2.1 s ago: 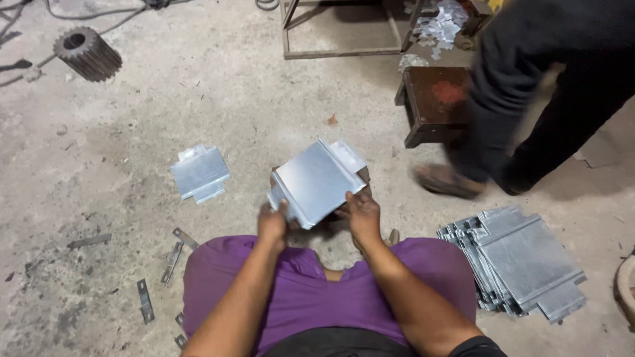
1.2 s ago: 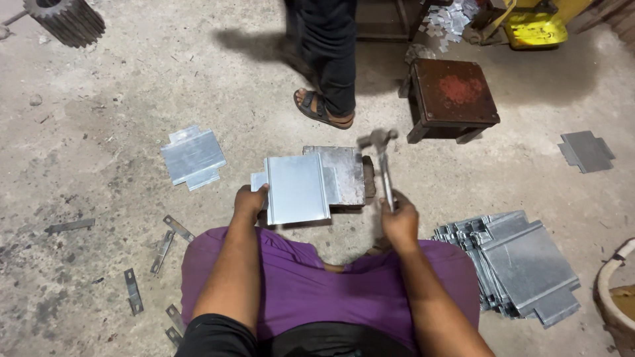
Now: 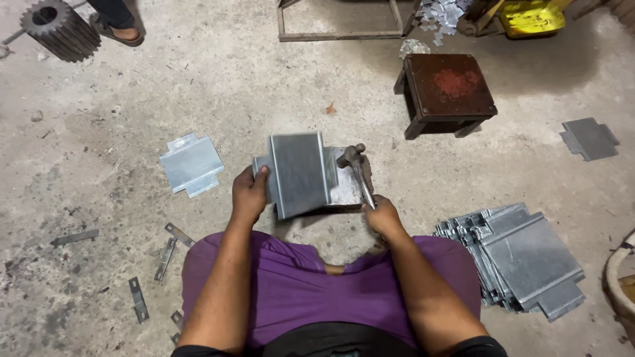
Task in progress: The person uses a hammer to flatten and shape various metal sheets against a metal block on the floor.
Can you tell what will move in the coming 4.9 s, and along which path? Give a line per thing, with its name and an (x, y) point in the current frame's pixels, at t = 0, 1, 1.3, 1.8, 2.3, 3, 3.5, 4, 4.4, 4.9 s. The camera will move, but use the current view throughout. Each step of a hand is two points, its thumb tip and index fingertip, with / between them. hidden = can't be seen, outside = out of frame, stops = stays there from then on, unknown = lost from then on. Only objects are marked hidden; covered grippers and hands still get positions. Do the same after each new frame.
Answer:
ridged silver metal sheet with tabs: (299, 175) (310, 177) (306, 177) (303, 195) (304, 200) (302, 195) stops
ball-peen hammer: (359, 177) (371, 175) (368, 174) (371, 155) (388, 169) (356, 164) (504, 111) (368, 132) (344, 177) (456, 172)
left hand: (264, 171)/(268, 174) (273, 204)/(285, 189) (270, 194)/(250, 182) (265, 192)/(263, 189) (279, 193)/(263, 192) (275, 190)/(262, 192) stops
right hand: (363, 205)/(367, 202) (368, 200)/(370, 199) (367, 200)/(372, 198) (373, 189)/(378, 182) (379, 195)/(387, 180) (361, 193)/(367, 179) (421, 147)/(430, 129) (368, 167)/(367, 172) (348, 197)/(356, 189) (393, 177)/(391, 175)

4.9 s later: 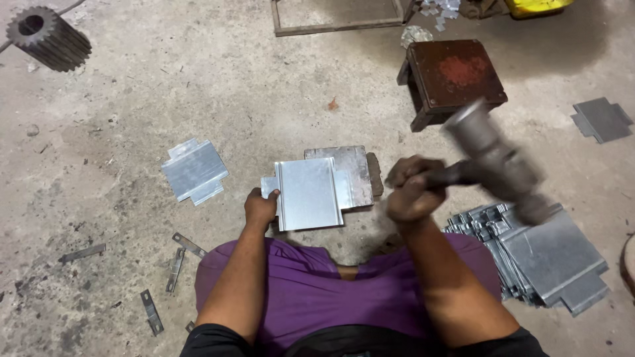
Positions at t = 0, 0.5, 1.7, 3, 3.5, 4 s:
ball-peen hammer: (474, 171) (392, 121) (356, 146) (348, 167) (373, 170) (478, 152)
right hand: (407, 178)/(404, 176) (386, 162)/(384, 166) (360, 176)/(364, 176) (358, 191)/(362, 196) (362, 188)/(364, 183) (427, 177)/(412, 165)

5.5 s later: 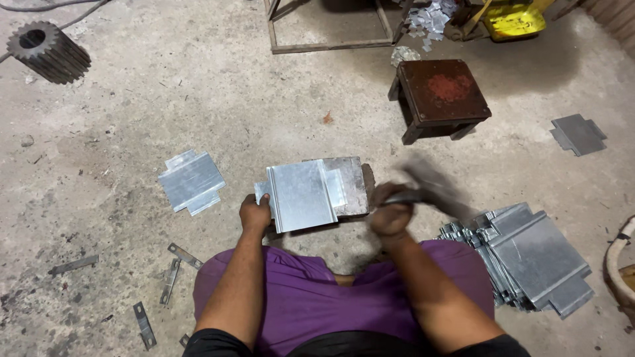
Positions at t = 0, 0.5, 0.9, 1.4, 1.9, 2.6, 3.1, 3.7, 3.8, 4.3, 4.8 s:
ridged silver metal sheet with tabs: (302, 196) (299, 193) (298, 193) (295, 192) (296, 189) (295, 189) (295, 187) stops
ball-peen hammer: (422, 194) (424, 128) (340, 179) (369, 186) (456, 151) (461, 160) (356, 137) (346, 158) (370, 129) (343, 183) (370, 188)
left hand: (266, 194)/(260, 197) (263, 192)/(257, 194) (268, 196)/(256, 197) (268, 199)/(254, 196) (268, 194)/(252, 192) stops
right hand: (394, 198)/(379, 185) (401, 168)/(391, 175) (352, 205)/(355, 209) (355, 201)/(357, 193) (402, 176)/(395, 180) (403, 180)/(394, 180) (367, 175)/(365, 179) (360, 194)/(360, 195) (377, 174)/(374, 179) (356, 209)/(361, 215) (357, 209)/(357, 205)

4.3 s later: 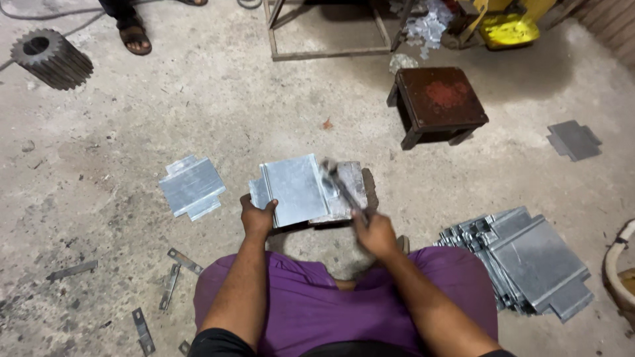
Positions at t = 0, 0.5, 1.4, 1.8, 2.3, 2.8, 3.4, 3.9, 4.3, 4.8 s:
ball-peen hammer: (342, 188) (369, 192) (338, 185) (434, 209) (414, 129) (349, 167) (344, 193) (358, 204) (406, 156) (348, 200)
right hand: (355, 214)/(360, 220) (357, 213)/(356, 210) (352, 213)/(357, 216) (378, 210)/(379, 213) (402, 175)/(395, 186) (366, 199)/(368, 204) (358, 214)/(362, 216) (363, 231)/(367, 220) (391, 196)/(387, 202) (359, 228)/(363, 229)

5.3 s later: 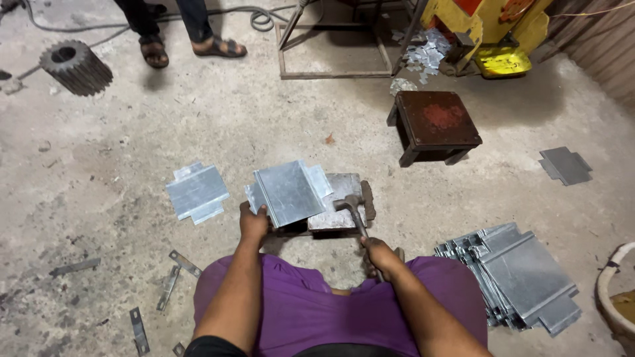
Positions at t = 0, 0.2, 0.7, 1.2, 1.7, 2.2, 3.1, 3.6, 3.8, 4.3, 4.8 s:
ridged silver metal sheet with tabs: (290, 192) (289, 196) (311, 208) (306, 210) (304, 219) (304, 219) (302, 215) (301, 215) (300, 217) (298, 214) (298, 211)
ball-peen hammer: (358, 223) (358, 222) (379, 229) (362, 215) (368, 200) (362, 187) (376, 152) (349, 171) (427, 175) (385, 152) (342, 185)
left hand: (264, 207)/(255, 203) (262, 207)/(254, 202) (266, 218)/(274, 193) (278, 216)/(262, 218) (286, 224)/(255, 208) (288, 224)/(257, 206) (284, 220)/(254, 202) (282, 221)/(247, 203) (282, 222)/(249, 206) (280, 219)/(247, 204) (279, 217)/(251, 199)
right hand: (363, 238)/(361, 249) (363, 235)/(361, 245) (372, 233)/(371, 241) (362, 244)/(371, 234) (373, 235)/(377, 224) (357, 216)/(365, 195) (369, 192)/(372, 188) (359, 208)/(365, 194) (381, 189)/(384, 187) (379, 190)/(381, 185) (355, 221)/(365, 193)

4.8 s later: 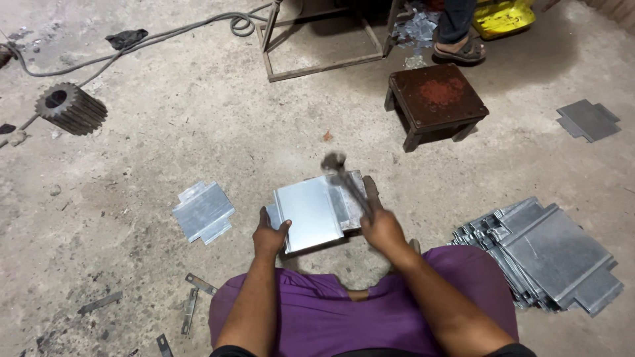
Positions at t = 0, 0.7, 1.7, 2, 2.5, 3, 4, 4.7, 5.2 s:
ball-peen hammer: (347, 182) (349, 172) (409, 194) (353, 176) (354, 207) (389, 196) (410, 149) (424, 165) (364, 184)
left hand: (290, 222)/(260, 208) (290, 224)/(253, 216) (290, 220)/(267, 223) stops
right hand: (365, 218)/(372, 187) (366, 212)/(368, 199) (383, 204)/(383, 203) (372, 212)/(374, 199) (367, 237)/(372, 222) (380, 222)/(388, 215) (391, 194)/(389, 189) (389, 202)/(392, 195) (367, 206)/(369, 192)

